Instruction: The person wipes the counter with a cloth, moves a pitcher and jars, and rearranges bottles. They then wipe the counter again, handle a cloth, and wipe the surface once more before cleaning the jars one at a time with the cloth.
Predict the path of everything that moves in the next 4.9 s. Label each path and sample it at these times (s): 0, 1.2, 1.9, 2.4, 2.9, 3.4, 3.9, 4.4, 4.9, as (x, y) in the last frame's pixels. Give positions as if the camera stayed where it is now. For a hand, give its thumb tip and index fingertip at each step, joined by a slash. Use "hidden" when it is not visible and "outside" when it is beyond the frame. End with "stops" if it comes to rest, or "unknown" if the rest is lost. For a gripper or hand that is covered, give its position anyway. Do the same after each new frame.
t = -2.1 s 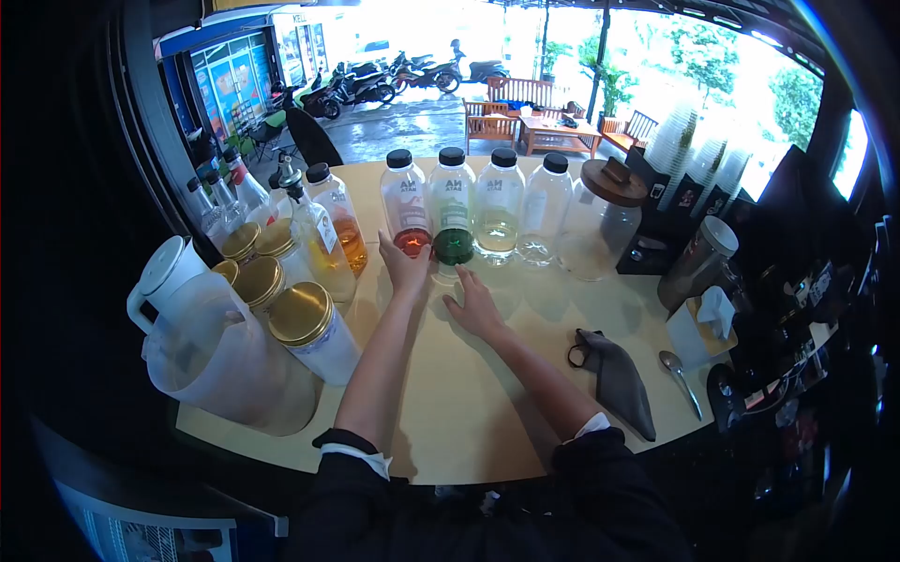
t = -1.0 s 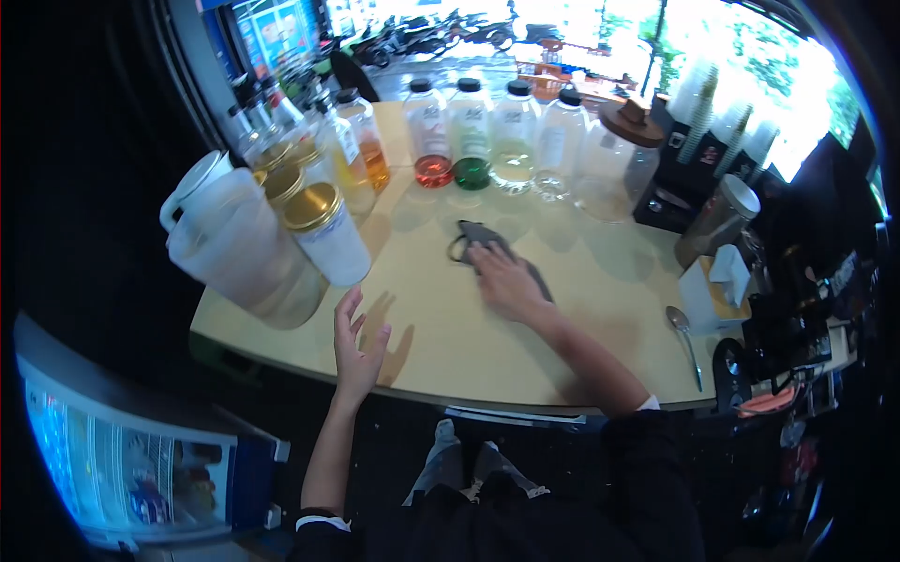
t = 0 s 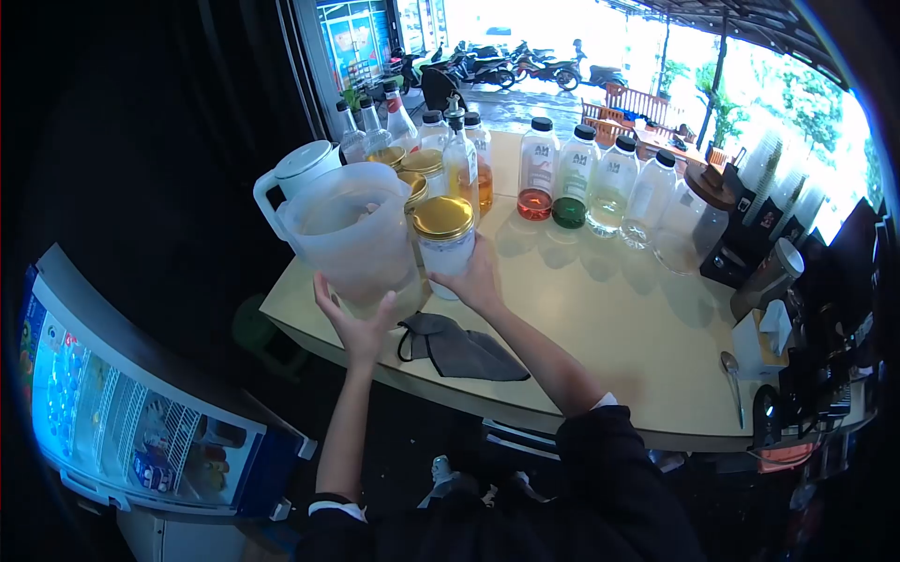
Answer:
large translucent plastic pitcher: (354, 242) (355, 232) (639, 285) (705, 286) (738, 280) (746, 276) stops
gold-lidded jar of bright white powder: (446, 247) (455, 247) (455, 247) (455, 247) (455, 247) (455, 247) (455, 247) (459, 245) (645, 268)
gold-lidded jar of beige powder: (411, 194) (411, 194) (411, 194) (411, 194) (411, 194) (411, 194) (411, 194) (411, 194) (416, 218)
left hand: (381, 288)/(322, 269) (244, 223)/(266, 246) (589, 222)/(584, 254) (699, 230)/(687, 246) (745, 239)/(726, 251) (740, 272)/(718, 233) (554, 310)/(553, 267) (420, 224)/(380, 196) (435, 207)/(401, 176)
right hand: (430, 273)/(470, 224) (471, 299)/(514, 250) (651, 360)/(699, 322) (724, 396)/(744, 375) (730, 402)/(739, 378) (734, 399)/(741, 380) (564, 312)/(580, 290) (443, 268)/(480, 222) (622, 274)/(673, 253)

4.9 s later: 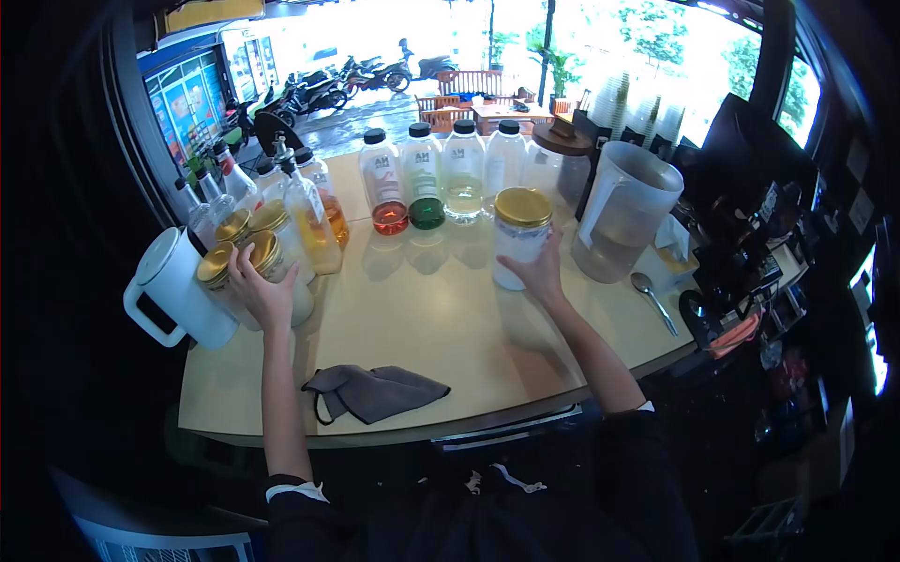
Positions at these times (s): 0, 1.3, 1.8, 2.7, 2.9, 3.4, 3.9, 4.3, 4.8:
gold-lidded jar of bright white powder: (520, 239) (558, 210) stops
gold-lidded jar of beige powder: (278, 278) (365, 264) (582, 274) (601, 270) stops
gold-lidded jar of pinkish-brown powder: (225, 281) (225, 281) (225, 281) (225, 281) (225, 281) (225, 281) (240, 286) (344, 281) (376, 279)
left hand: (292, 261)/(250, 242) (396, 281)/(354, 243) (606, 298)/(580, 244) (561, 328)/(538, 272) (466, 330)/(433, 286) (242, 330)/(211, 313) (214, 323)/(192, 304) (267, 226)/(241, 197) (278, 226)/(244, 192)
right hand: (499, 254)/(543, 215) (561, 292)/(567, 260) (603, 302)/(615, 271) (612, 305)/(623, 290) (539, 314)/(547, 312) (263, 331)/(268, 279) (237, 318)/(256, 267) (333, 319)/(355, 268) (374, 278)/(420, 200)

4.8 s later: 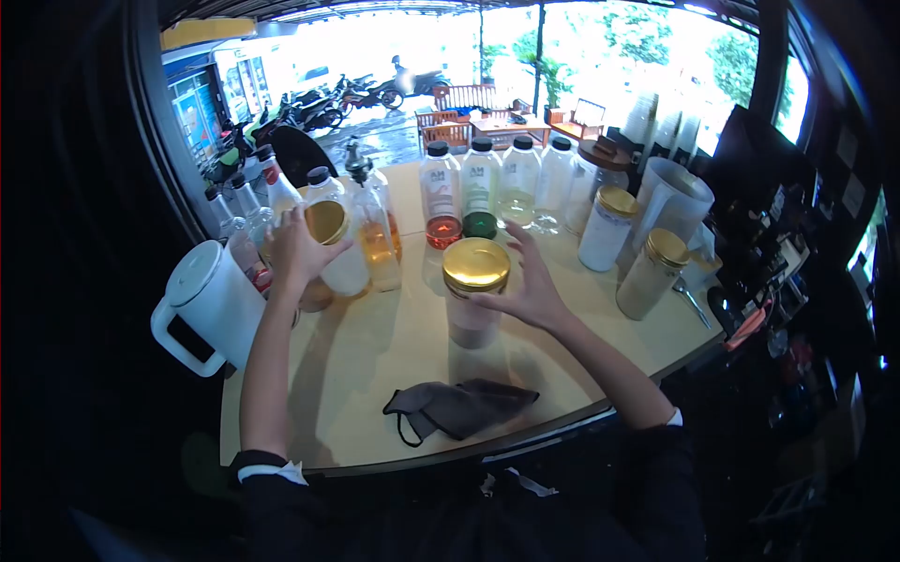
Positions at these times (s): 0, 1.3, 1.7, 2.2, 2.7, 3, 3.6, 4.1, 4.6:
gold-lidded jar of pinkish-brown powder: (475, 291) (576, 225) (572, 213) stops
gold-lidded jar of off-white powder: (336, 249) (552, 279) (596, 268) (603, 255) stops
gold-lidded jar of brown powder: (307, 274) (307, 274) (307, 274) (307, 274) (307, 274) (307, 274) (296, 268) (317, 260) (462, 264)
clear glass bottle with pour spout: (375, 235) (375, 235) (375, 235) (375, 235) (375, 235) (375, 235) (377, 233) (503, 221) (531, 212)
left hand: (347, 239)/(302, 201) (581, 284)/(547, 209) (624, 266)/(587, 205) (633, 251)/(588, 204) (534, 287)/(501, 244) (376, 306)/(327, 284) (309, 259)/(254, 256) (336, 256)/(296, 237) (491, 279)/(449, 233)
right hand: (478, 289)/(520, 212) (573, 214)/(571, 183) (673, 272)/(703, 244) (643, 281)/(674, 254) (569, 295)/(575, 293) (414, 271)/(418, 229) (358, 190)/(375, 178) (495, 173)/(508, 163) (529, 166)/(544, 156)

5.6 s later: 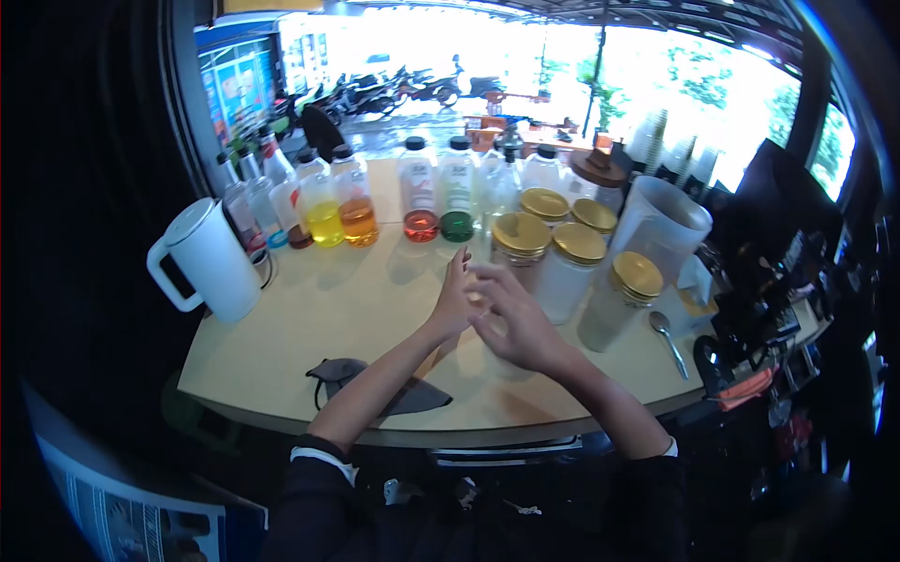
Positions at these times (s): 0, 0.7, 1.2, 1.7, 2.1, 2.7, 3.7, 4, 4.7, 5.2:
dark grey cloth: (382, 388) (423, 309) (288, 342) (298, 339) (218, 380) (469, 384) (410, 408) (285, 328) (273, 328) (273, 328)
plastic bottle of orange syrup: (353, 197) (353, 197) (353, 197) (353, 197) (353, 197) (353, 197) (353, 197) (353, 197) (353, 197) (365, 221)
left hand: (494, 295)/(461, 242) (245, 321)/(240, 304) (232, 325)/(227, 312) (165, 365)/(160, 355) (170, 377)/(164, 365) (302, 369)/(297, 351) (405, 398)/(412, 375) (271, 309)/(263, 287) (247, 288)/(237, 257) (292, 200)/(279, 170)
right hand: (476, 318)/(470, 291) (408, 318)/(408, 289) (270, 346)/(260, 327) (283, 336)/(277, 314) (192, 396)/(183, 377) (440, 384)/(447, 358) (415, 383)/(416, 369) (320, 327)/(326, 311) (325, 181)/(380, 153) (340, 212)/(381, 172)

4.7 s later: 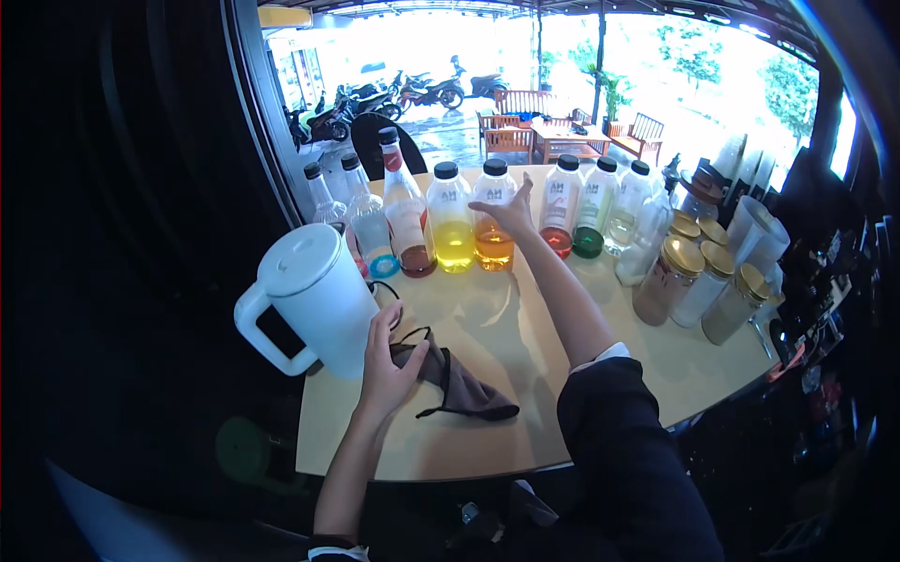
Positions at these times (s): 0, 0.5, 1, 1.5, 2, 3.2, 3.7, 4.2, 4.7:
plastic bottle of orange syrup: (494, 216) (531, 245) (625, 255) stops
plastic bottle of yellow syrup: (451, 218) (451, 218) (454, 222) (507, 251) (645, 301) (649, 292) stops
white electric kettle: (321, 299) (321, 299) (321, 299) (321, 299) (321, 299) (321, 318) (295, 356) stops
red-labelled glass bottle of brown syrup: (406, 211) (406, 211) (406, 211) (406, 211) (406, 211) (406, 211) (406, 211) (405, 211) (378, 267)
left hand: (424, 340)/(399, 302) (467, 226)/(443, 187) (467, 164)/(433, 144) (520, 203)/(507, 167) (677, 262)/(674, 224) (261, 339)/(252, 333) (245, 392)/(220, 379) (397, 355)/(380, 330) (424, 309)/(365, 289)
right hand: (470, 199)/(526, 169) (515, 238)/(550, 193) (617, 247)/(642, 197) (618, 248)/(635, 196) (712, 242)/(717, 214) (384, 338)/(385, 302) (345, 382)/(340, 327) (383, 215)/(422, 171) (374, 293)/(381, 242)

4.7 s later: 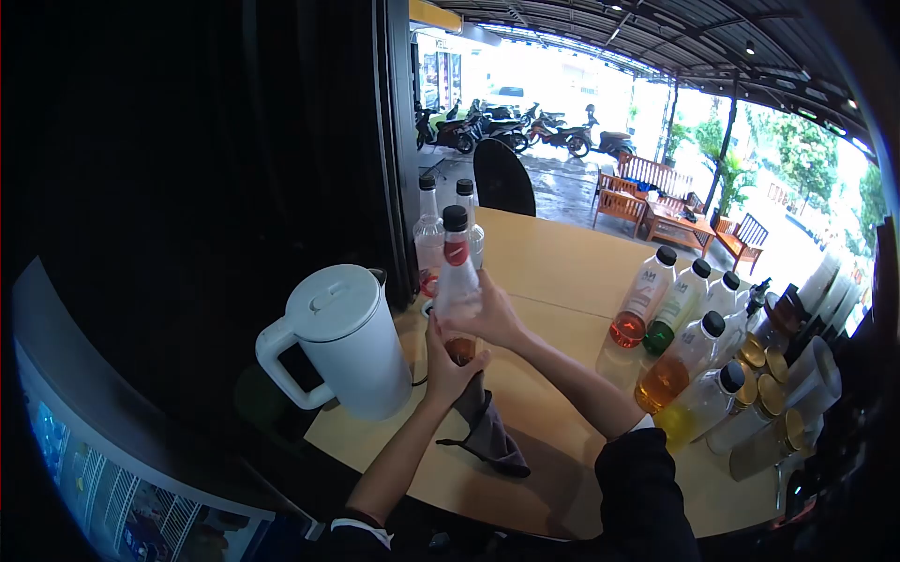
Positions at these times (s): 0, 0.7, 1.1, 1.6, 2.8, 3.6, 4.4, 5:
red-labelled glass bottle of brown syrup: (458, 295) (452, 296) (448, 300) (590, 341) (661, 368) stops
glass bottle with blue syrup residue: (470, 225) (468, 238) (558, 275) (655, 334) stops
glass bottle with pink syrup residue: (429, 239) (429, 239) (429, 239) (429, 239) (429, 239) (448, 238) (696, 457) (691, 461)
left hand: (485, 350)/(439, 311) (477, 345)/(434, 311) (476, 346)/(431, 317) (601, 394)/(578, 348) (496, 414)/(490, 374) (493, 412)/(488, 376) (580, 471)/(597, 437) (516, 441)/(527, 415)
right hand: (446, 319)/(469, 275) (452, 211)/(469, 201) (549, 235)/(564, 225) (667, 292)/(688, 260) (486, 290)/(505, 239) (426, 252)/(459, 238) (653, 469)/(702, 439) (651, 478)/(695, 479)

